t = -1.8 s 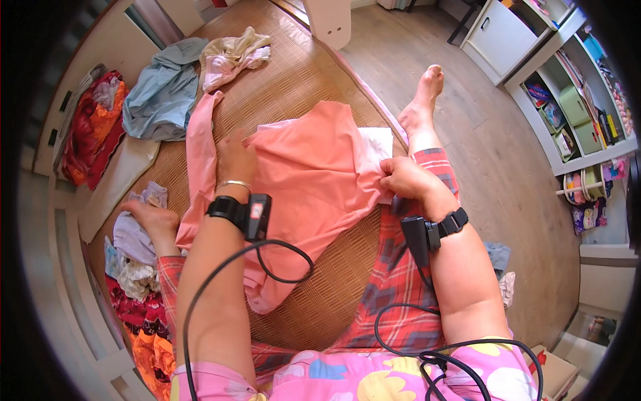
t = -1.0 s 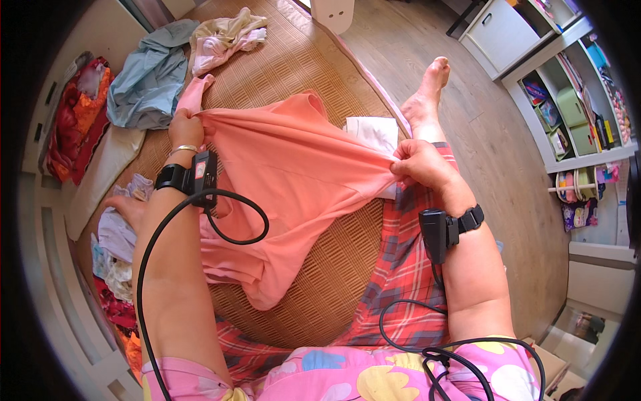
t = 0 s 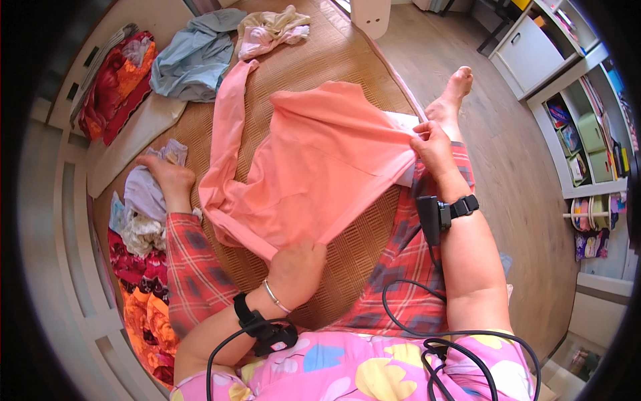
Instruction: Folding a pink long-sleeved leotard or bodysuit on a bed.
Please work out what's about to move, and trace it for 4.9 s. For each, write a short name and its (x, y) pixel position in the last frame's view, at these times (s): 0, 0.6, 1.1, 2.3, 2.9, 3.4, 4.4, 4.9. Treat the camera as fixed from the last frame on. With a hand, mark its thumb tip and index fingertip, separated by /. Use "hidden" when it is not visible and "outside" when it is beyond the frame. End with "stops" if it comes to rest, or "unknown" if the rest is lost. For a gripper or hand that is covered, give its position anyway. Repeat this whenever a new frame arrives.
salmon-pink long-sleeved leotard: (311, 176) (314, 181) (319, 184) (306, 193) (297, 190) (302, 182) (309, 212) (281, 231)
left hand: (321, 259)/(316, 254) (332, 297)/(326, 287) (335, 299)/(332, 289) (310, 279)/(305, 272) (266, 240)/(260, 234) (305, 292)/(298, 278) (257, 257)/(258, 259) (226, 236)/(229, 239)
right hand: (412, 138)/(414, 132) (393, 129)/(399, 121) (376, 94)/(384, 94) (412, 138)/(409, 138) (402, 116)/(406, 107) (388, 132)/(397, 115) (388, 127)/(390, 123) (259, 188)/(267, 189)

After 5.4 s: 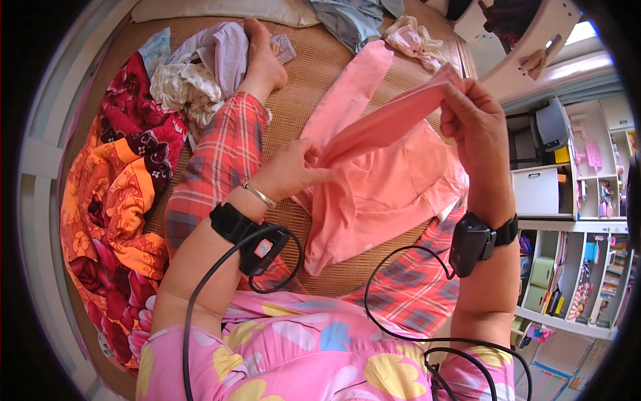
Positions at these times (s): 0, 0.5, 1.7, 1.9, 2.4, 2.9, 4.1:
salmon-pink long-sleeved leotard: (371, 185) (388, 197) (378, 206) (378, 206) (378, 204) (377, 200) (387, 190)
left hand: (327, 174)/(317, 158) (335, 196)/(335, 189) (321, 217)/(316, 212) (321, 221)/(317, 216) (320, 220)/(312, 214) (306, 215)/(301, 208) (335, 236)/(332, 226)
right hand: (448, 85)/(446, 97) (549, 103)/(541, 99) (524, 90)/(518, 87) (518, 90)/(513, 86) (527, 96)/(521, 92) (543, 129)/(537, 127) (480, 193)/(481, 189)

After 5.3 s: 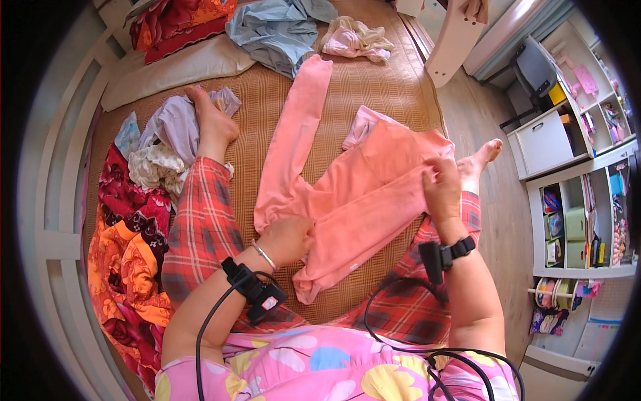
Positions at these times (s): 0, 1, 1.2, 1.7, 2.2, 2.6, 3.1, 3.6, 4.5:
salmon-pink long-sleeved leotard: (359, 206) (356, 202) (355, 200) (355, 195) (372, 204) (357, 215) (345, 223) (352, 218) (370, 215)
left hand: (311, 241)/(308, 233) (294, 184)/(289, 185) (293, 184)/(288, 182) (295, 186)/(290, 186) (334, 254)/(336, 242) (271, 197)/(267, 188) (285, 191)/(278, 183) (311, 217)/(316, 227) (314, 219)/(318, 242)
right hand: (426, 171)/(429, 159) (386, 124)/(393, 129) (385, 129)/(393, 135) (387, 119)/(388, 125) (421, 171)/(424, 160) (347, 149)/(346, 147) (322, 133)/(323, 134) (435, 291)/(416, 258) (441, 167)/(438, 159)

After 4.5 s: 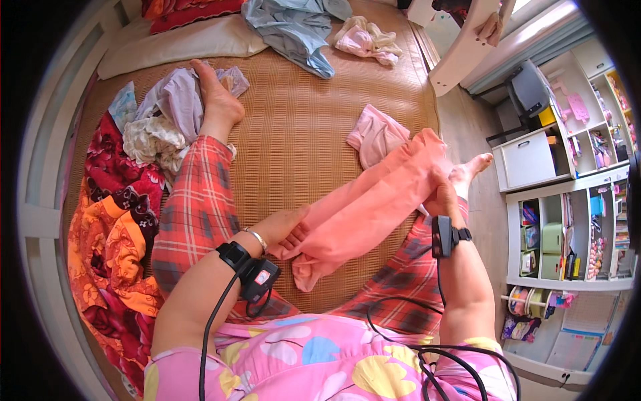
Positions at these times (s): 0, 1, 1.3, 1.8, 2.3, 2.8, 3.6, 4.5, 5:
salmon-pink long-sleeved leotard: (363, 209) (354, 211) (354, 207) (356, 208) (354, 207) (361, 204) (361, 217) (362, 229) (344, 248)
left hand: (310, 209)/(311, 232) (301, 224)/(290, 211) (304, 235)/(294, 229) (304, 240)/(297, 236) (291, 246)/(276, 234) (301, 237)/(300, 242) (335, 260)/(331, 252) (376, 172)/(383, 195) (354, 220)/(353, 215)
right hand: (433, 169)/(428, 161) (406, 185)/(408, 177) (420, 160)/(422, 149) (428, 148)/(431, 141) (356, 241)/(347, 223) (332, 259)/(323, 231) (349, 278)/(343, 266) (401, 177)/(400, 173) (382, 225)/(378, 206)

